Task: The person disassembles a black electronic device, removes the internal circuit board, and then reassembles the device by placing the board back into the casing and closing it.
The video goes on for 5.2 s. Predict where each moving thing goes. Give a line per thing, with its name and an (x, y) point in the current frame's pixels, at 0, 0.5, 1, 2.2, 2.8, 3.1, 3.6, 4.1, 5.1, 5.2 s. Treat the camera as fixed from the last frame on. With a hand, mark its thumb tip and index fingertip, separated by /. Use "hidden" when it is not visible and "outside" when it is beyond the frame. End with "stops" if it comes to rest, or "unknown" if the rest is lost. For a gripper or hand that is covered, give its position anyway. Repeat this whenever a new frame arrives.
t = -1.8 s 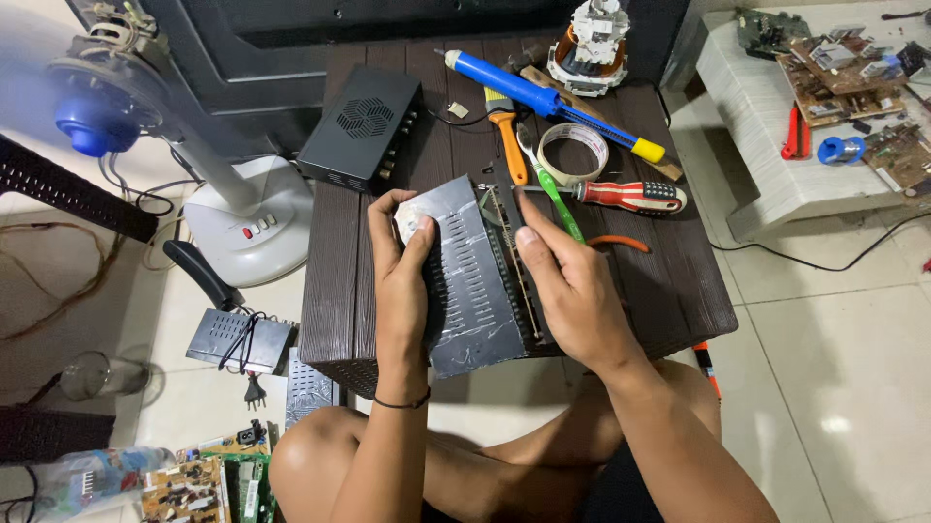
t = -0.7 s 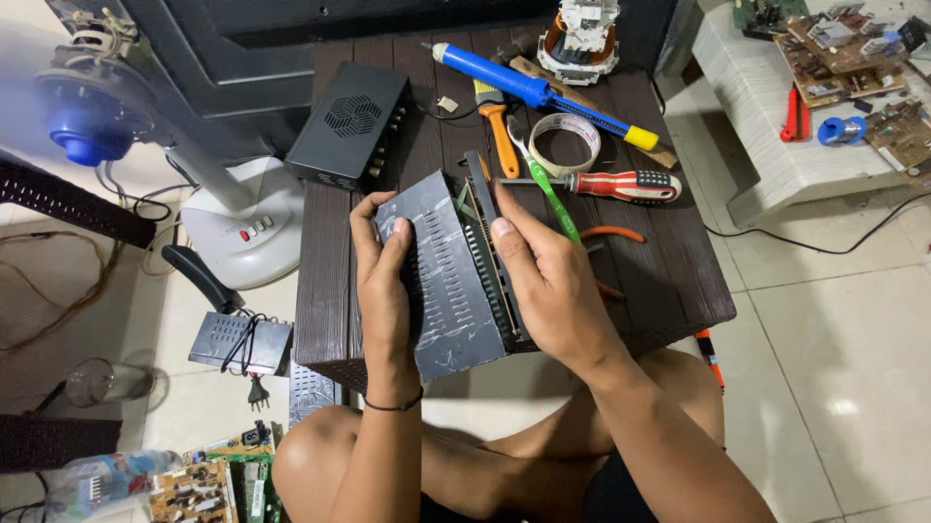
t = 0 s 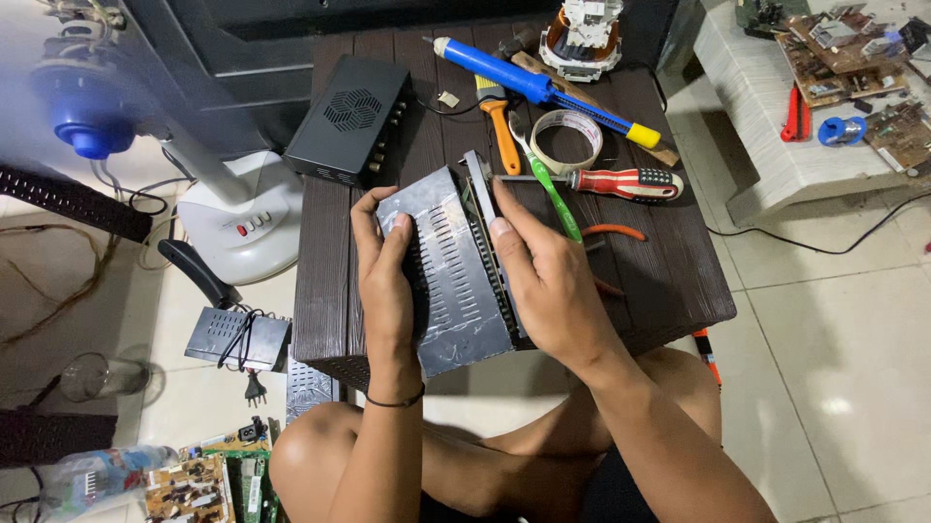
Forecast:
black vented metal cover: (448, 270) (456, 272) (449, 265) (430, 238) (423, 259) (398, 280) (350, 309) (347, 287) (377, 297) (376, 296)
gray metal chassis with circuit board: (484, 264) hidden hidden (497, 251) (463, 254) (444, 256) (427, 280) (432, 284) (418, 284) (412, 276)
black front panel with green circuit strip: (495, 241) (494, 249) (493, 234) (519, 257) (502, 287) (480, 311) (438, 349) (448, 353) (422, 357) (420, 353)
left hand: (402, 219)/(389, 194) (402, 217)/(388, 192) (384, 211)/(366, 176) (497, 273)/(359, 190) (465, 300)/(362, 202) (453, 325)/(331, 222) (449, 357)/(312, 225) (437, 373)/(350, 213) (456, 346)/(358, 213) (462, 342)/(346, 214)
right hand: (500, 218)/(489, 177) (508, 241)/(497, 197) (494, 262)/(503, 197) (497, 303)/(501, 277) (490, 317)/(498, 264) (492, 313)/(484, 268) (481, 306)/(456, 269) (472, 331)/(426, 258) (465, 302)/(387, 256) (466, 307)/(393, 269)

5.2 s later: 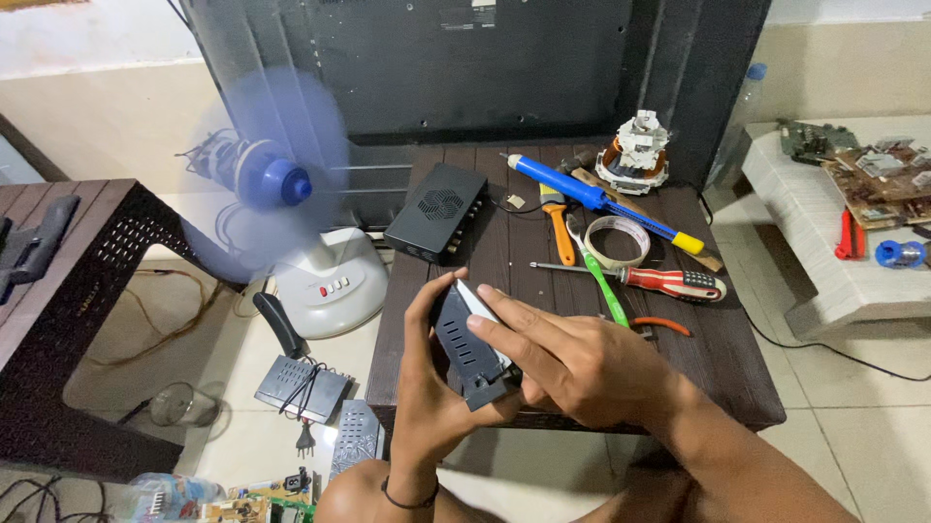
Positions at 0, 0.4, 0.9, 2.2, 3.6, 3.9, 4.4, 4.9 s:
black vented metal cover: (463, 343) (464, 347) (467, 269) (512, 278) (520, 256) (531, 209) (585, 194) (587, 189)
gray metal chassis with circuit board: (492, 331) (519, 335) (506, 264) (484, 304) (501, 308) (513, 292) (509, 289) (506, 282)
black front panel with green circuit strip: (492, 394) (502, 395) (509, 338) (552, 263) hidden (542, 272) (548, 272) (548, 265)
left hand: (527, 387)/(450, 279) (529, 390)/(452, 285) (534, 338)/(447, 229) (457, 222)/(463, 201) (478, 239)/(469, 219) (471, 245)/(470, 234) (462, 240)/(465, 229) (451, 232)/(460, 223)
right hand: (529, 363)/(477, 324) (531, 379)/(493, 291) (518, 291)/(491, 223) (541, 231)/(546, 207) (485, 260)/(517, 201) (507, 235)/(540, 175) (566, 217)/(589, 178) (578, 185)/(599, 167)

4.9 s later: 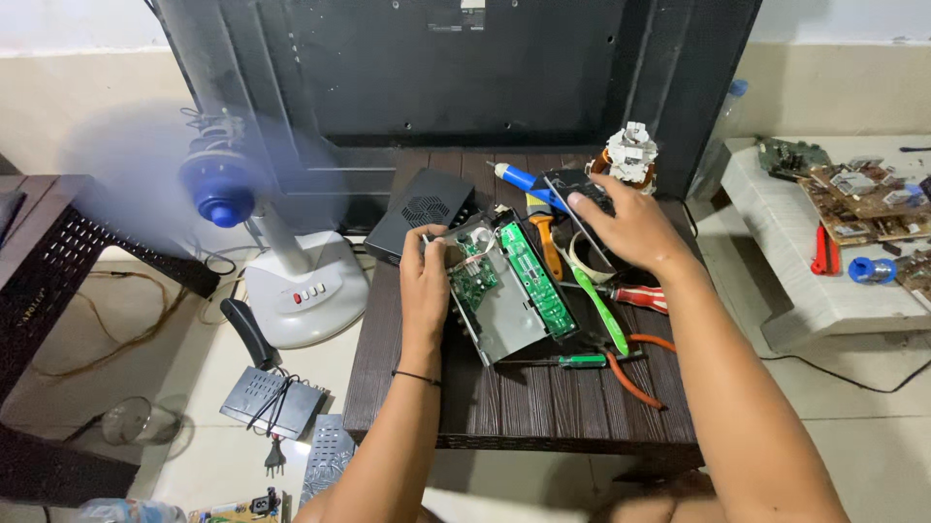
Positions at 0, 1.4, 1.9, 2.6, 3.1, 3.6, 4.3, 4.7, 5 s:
black vented metal cover: (579, 200) (598, 216) stops
gray metal chassis with circuit board: (495, 296) (487, 266) (484, 274) (474, 285) (464, 286) (473, 288) stops
black front panel with green circuit strip: (538, 279) (518, 240) (514, 244) (503, 259) (494, 265) (499, 267) stops
left hand: (438, 243)/(446, 233) (426, 255)/(426, 229) (427, 268)/(429, 241) (399, 249)/(409, 229) (393, 238)/(403, 230) (403, 235)/(415, 235) stops
right hand: (571, 197)/(591, 179) (532, 245)/(507, 218) (521, 258)/(499, 230) (526, 273)/(511, 279) (492, 261)/(483, 238) (516, 270)/(503, 245) (514, 270)/(498, 250) (532, 258)/(511, 257) (537, 262)/(516, 258)

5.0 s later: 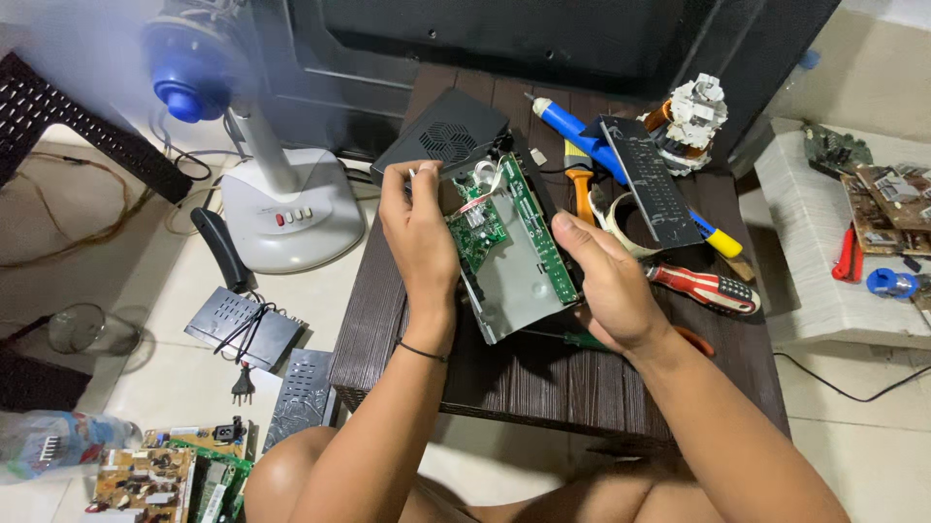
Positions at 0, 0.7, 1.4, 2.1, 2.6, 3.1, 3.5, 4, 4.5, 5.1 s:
gray metal chassis with circuit board: (500, 253) (497, 251) (513, 246) (501, 254) (500, 250) (516, 253) (524, 254) (520, 253) (530, 249) (538, 232)
black front panel with green circuit strip: (544, 227) (537, 225) (556, 221) (539, 227) (544, 226) (569, 235) (581, 239) (573, 236) (581, 227) (596, 208)
left hand: (425, 166)/(438, 167) (428, 164)/(441, 173) (461, 162)/(456, 155) (440, 175)/(460, 159) (442, 175)/(463, 152) (467, 180)/(494, 151) (469, 193)/(502, 156) (462, 198)/(494, 164) (483, 181)/(494, 136) (555, 247)/(556, 159)
right hand: (578, 225)/(551, 216) (562, 228)/(544, 191) (566, 220)/(551, 171) (548, 231)/(531, 185) (554, 235)/(541, 189) (566, 230)/(551, 197) (584, 233)/(558, 195) (582, 235)/(562, 192) (560, 223)/(558, 171) (568, 231)/(569, 186)

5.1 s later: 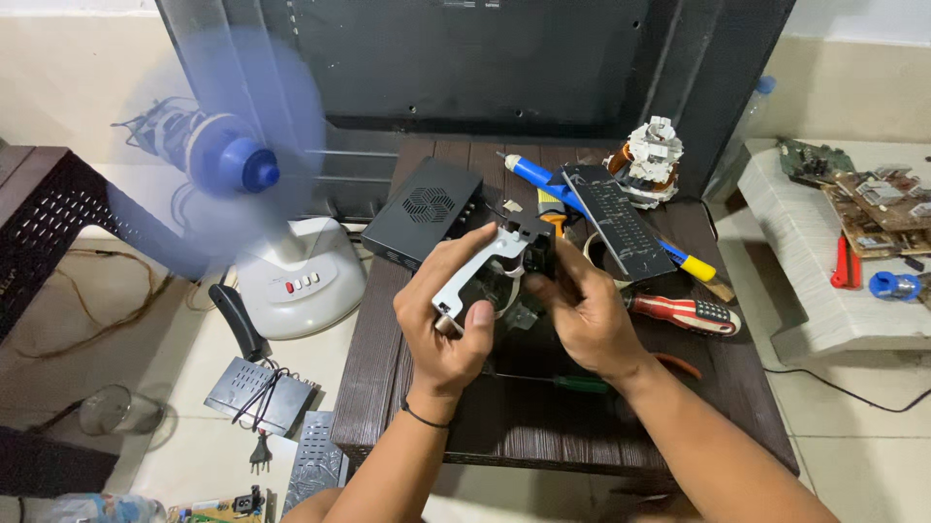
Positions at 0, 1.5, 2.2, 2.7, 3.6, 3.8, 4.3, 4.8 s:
gray metal chassis with circuit board: (492, 285) (502, 290) (527, 299) (500, 324) (475, 280) (473, 287) (474, 286) (482, 287)
black front panel with green circuit strip: (540, 259) (556, 258) (583, 276) (546, 318) (518, 261) (523, 262) (524, 259) (527, 236)
left hand: (492, 301)/(490, 224) (528, 326)/(513, 237) (534, 380)/(540, 244) (517, 265)/(508, 219) (502, 253)/(406, 189) (493, 250)/(412, 205) (495, 246)/(412, 210) (493, 242)/(428, 225)
right hand: (527, 278)/(523, 238) (521, 281)/(524, 258) (572, 264)/(563, 235) (514, 301)/(509, 262) (539, 275)/(530, 236) (545, 270)/(534, 234) (540, 280)/(536, 231) (543, 272)/(536, 206)

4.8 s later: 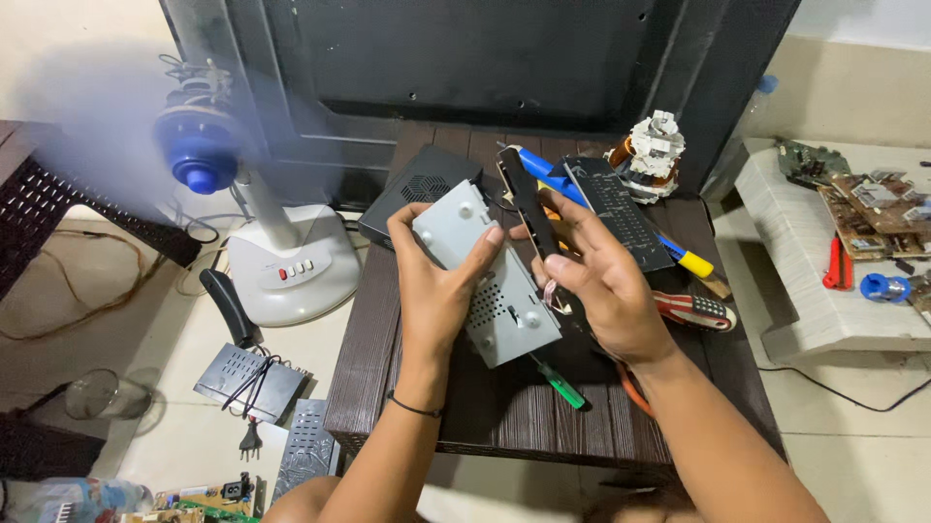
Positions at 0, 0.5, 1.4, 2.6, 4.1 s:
gray metal chassis with circuit board: (486, 276) (504, 279) (510, 278) (505, 280) (531, 285)
black front panel with green circuit strip: (535, 225) (562, 211) (557, 201) (554, 197) (585, 178)
left hand: (499, 231)/(433, 212) (558, 284)/(465, 178) (565, 271)/(548, 263) (555, 273)/(550, 266) (489, 228)/(513, 249)
right hand: (550, 262)/(544, 196) (582, 241)/(547, 209) (576, 238)/(556, 193) (562, 239)/(571, 187) (590, 216)/(588, 163)

